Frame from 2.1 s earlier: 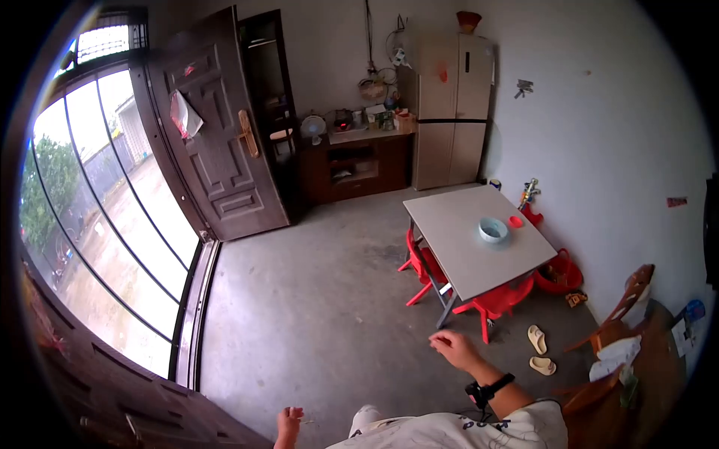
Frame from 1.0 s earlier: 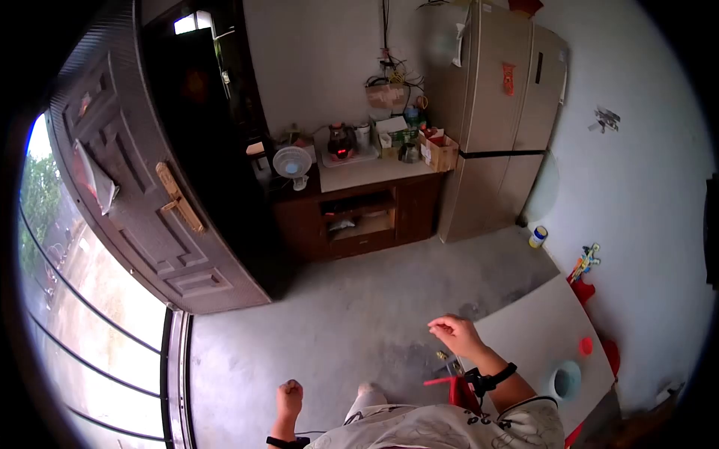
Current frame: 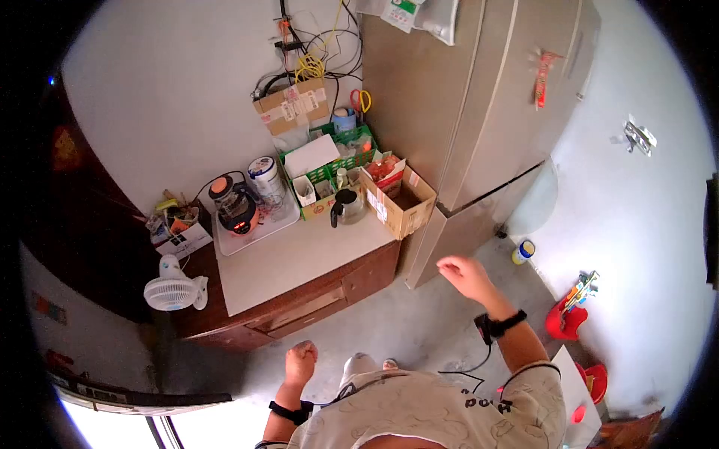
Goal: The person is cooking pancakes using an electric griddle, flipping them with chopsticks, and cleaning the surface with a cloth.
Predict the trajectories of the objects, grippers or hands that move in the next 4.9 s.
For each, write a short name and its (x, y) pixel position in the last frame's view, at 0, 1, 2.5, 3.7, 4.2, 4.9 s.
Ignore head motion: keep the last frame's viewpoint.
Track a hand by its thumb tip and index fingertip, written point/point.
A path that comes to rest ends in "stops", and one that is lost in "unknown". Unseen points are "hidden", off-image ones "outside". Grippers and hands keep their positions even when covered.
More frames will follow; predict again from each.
red plastic snack bag: (382, 168) (372, 151) (318, 155) (395, 158) (386, 159) hidden
bunch of red and white sachets: hidden hidden hidden (400, 131) (385, 128) (312, 163)
left hand: (308, 351)/(314, 354) (338, 178)/(341, 171) (316, 149)/(322, 153) (393, 159)/(396, 157) (373, 125)/(388, 130) (304, 160)/(315, 159)
right hand: (443, 267)/(442, 263) (384, 139)/(385, 139) (383, 183)/(384, 186) (415, 134)/(422, 140) (397, 137)/(394, 146) (337, 171)/(325, 152)

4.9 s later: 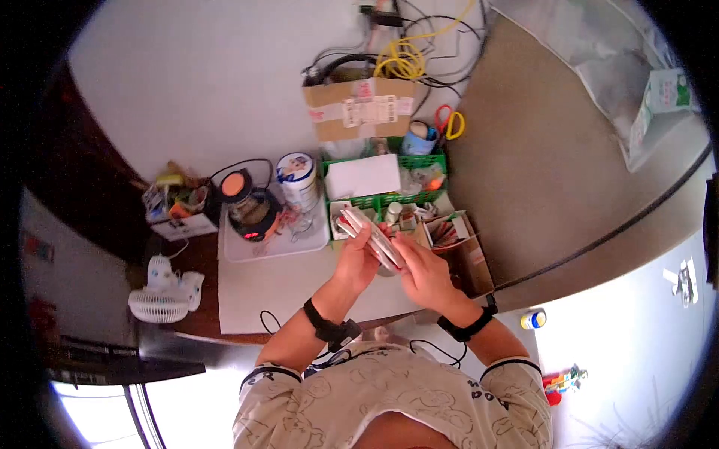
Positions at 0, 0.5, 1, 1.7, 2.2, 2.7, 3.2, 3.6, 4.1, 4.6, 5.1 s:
bunch of red and white sachets: (370, 237) (320, 331) (254, 426) outside hidden hidden hidden hidden hidden hidden hidden
left hand: (359, 223)/(374, 222) (301, 313)/(311, 302) (237, 415)/(244, 400) outside unknown
right hand: (402, 266)/(395, 236) (360, 320)/(345, 307) (284, 422)/(266, 423) outside unknown

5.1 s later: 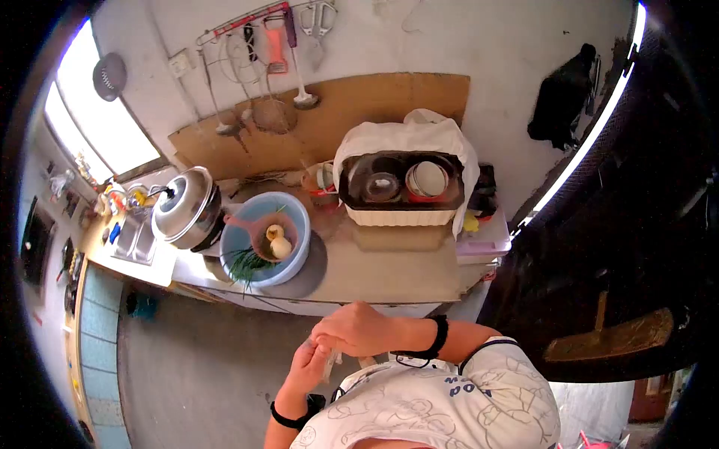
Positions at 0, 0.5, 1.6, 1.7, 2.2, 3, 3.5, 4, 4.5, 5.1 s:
bunch of red and white sachets: (331, 359) (320, 301) (187, 381) (171, 389) (143, 374) (112, 326) (111, 314) (129, 313) (200, 349) (272, 348)
stainless steel bowl: hidden hidden hidden (153, 212) (153, 212) (170, 205) (124, 264) (193, 317) (332, 373) (370, 341)
left hand: (323, 341)/(332, 333) (313, 307)/(322, 299) (183, 370)/(187, 368) (169, 380)/(173, 378) (137, 369)/(138, 365) (108, 323)/(110, 322) (109, 307)/(111, 304) (130, 304)/(134, 304) (202, 340)/(209, 345) (278, 340)/(288, 346)
right hand: (323, 344)/(322, 336) (312, 280)/(319, 267) (172, 366)/(172, 363) (157, 376)/(157, 372) (118, 329)/(120, 331) (177, 216)/(178, 220) (143, 259)/(147, 263) (215, 320)/(220, 328) (351, 395)/(348, 400) (390, 359)/(388, 365)

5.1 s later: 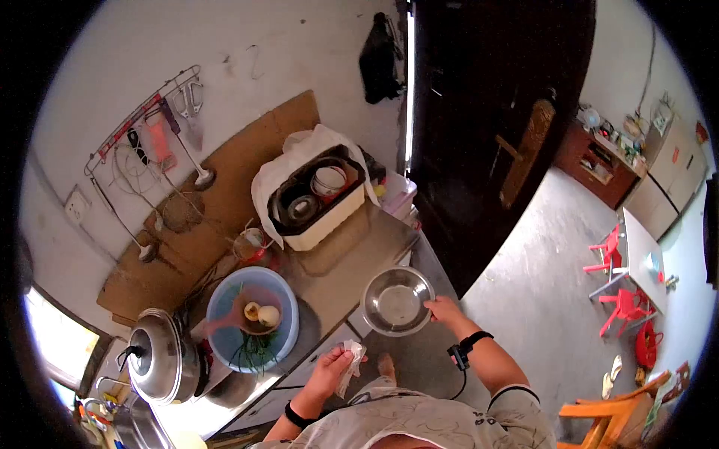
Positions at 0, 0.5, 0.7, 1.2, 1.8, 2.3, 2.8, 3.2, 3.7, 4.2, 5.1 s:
bunch of red and white sachets: (351, 364) (333, 316) (331, 307) (371, 252) (390, 209) (394, 215) (341, 319) (315, 345) (312, 340) (320, 313) outside
stainless steel bowl: (398, 301) (366, 263) (363, 259) (362, 247) stops
silver kitchen scissors: (191, 111) (191, 111) (191, 111) (191, 111) (191, 111) (191, 111) (191, 111) (187, 111) (185, 110) (306, 149) outside
left hand: (348, 351)/(359, 349) (330, 304)/(340, 304) (328, 296)/(337, 297) (368, 247)/(374, 248) (389, 215)/(391, 218) (383, 215)/(384, 216) (332, 315)/(331, 312) (321, 347)/(316, 347) (311, 342)/(305, 338) (312, 309)/(312, 302) outside/(395, 444)
right hand: (423, 299)/(425, 306) (390, 258)/(394, 266) (385, 251)/(390, 258) (381, 240)/(391, 249) (392, 195)/(392, 199) (380, 191)/(377, 195) (233, 105)/(232, 105) (189, 110)/(183, 109) (183, 101)/(179, 102) (308, 151)/(289, 137) (413, 448)/outside

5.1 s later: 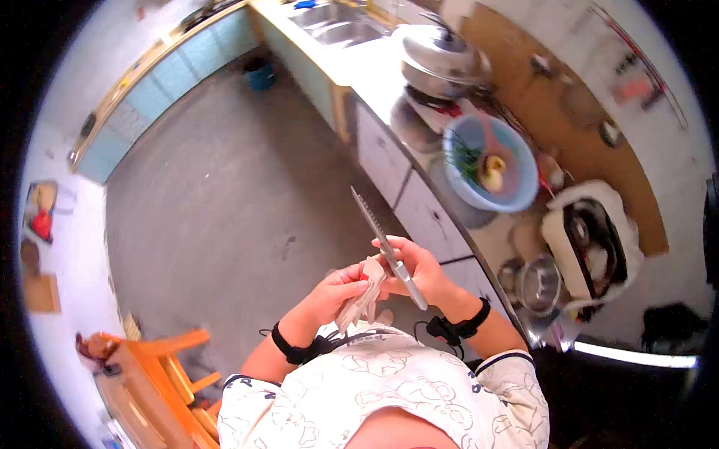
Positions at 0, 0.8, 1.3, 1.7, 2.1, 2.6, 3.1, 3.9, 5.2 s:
bunch of red and white sachets: (363, 293) (208, 124) (206, 59) (211, 33) (230, 35) (241, 46) (245, 52) (238, 46) (232, 30)
silver kitchen scissors: (389, 253) (215, 97) (212, 45) (221, 23) (245, 29) (250, 44) (253, 49) (262, 51) (230, 44)
left hand: (371, 280)/(384, 267) (210, 119)/(222, 118) (206, 59)/(211, 57) (213, 31)/(217, 31) (230, 32)/(233, 31) (243, 44)/(246, 44) (249, 48)/(252, 50) (242, 44)/(243, 45) (239, 24)/(240, 25)
right hand: (387, 283)/(379, 241) (208, 106)/(204, 98) (208, 49)/(204, 45) (214, 25)/(216, 22) (244, 28)/(246, 24) (249, 41)/(252, 42) (251, 46)/(255, 47) (258, 49)/(263, 50) (227, 38)/(228, 38)

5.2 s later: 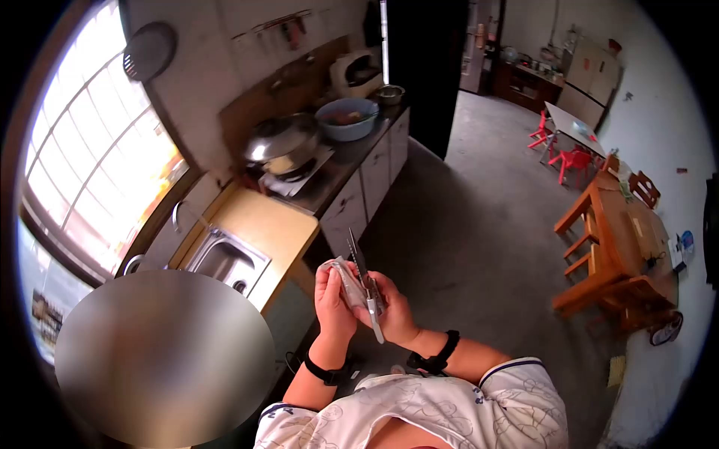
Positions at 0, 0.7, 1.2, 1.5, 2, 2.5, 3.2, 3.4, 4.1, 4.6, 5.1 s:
bunch of red and white sachets: (347, 283) (431, 126) (429, 98) (414, 87) (385, 93) (388, 94) (387, 98) stops
silver kitchen scissors: (367, 287) (444, 139) (454, 105) (458, 90) (460, 77) stops
left hand: (334, 269)/(338, 261) (441, 130)/(438, 126) (432, 89)/(432, 92) (421, 85)/(416, 86) (383, 95)/(380, 94) (384, 92)/(382, 94) (383, 95)/(380, 96) (382, 94)/(381, 95) (382, 95)/(380, 96) (381, 98)/(379, 97) (385, 100)/(378, 101)
right hand: (356, 308)/(368, 273) (432, 145)/(447, 132) (449, 102)/(455, 94) (452, 90)/(456, 83) (455, 78)/(460, 75) stops

